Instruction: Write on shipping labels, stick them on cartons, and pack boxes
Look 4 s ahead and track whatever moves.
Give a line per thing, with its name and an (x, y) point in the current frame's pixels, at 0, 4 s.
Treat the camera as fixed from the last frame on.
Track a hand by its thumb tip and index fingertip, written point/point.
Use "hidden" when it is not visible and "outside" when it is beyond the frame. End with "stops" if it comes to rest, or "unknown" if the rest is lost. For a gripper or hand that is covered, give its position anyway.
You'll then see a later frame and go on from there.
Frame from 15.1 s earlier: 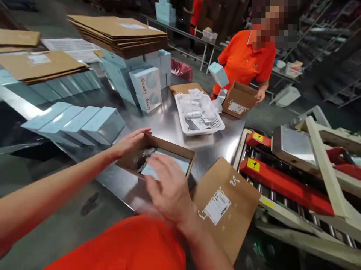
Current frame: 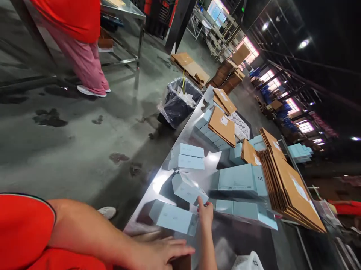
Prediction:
brown carton with shipping label: (180, 263) outside
light blue product box: (190, 190) outside
left hand: outside/(192, 250) outside/(219, 266)
right hand: (201, 197)/(206, 202) outside

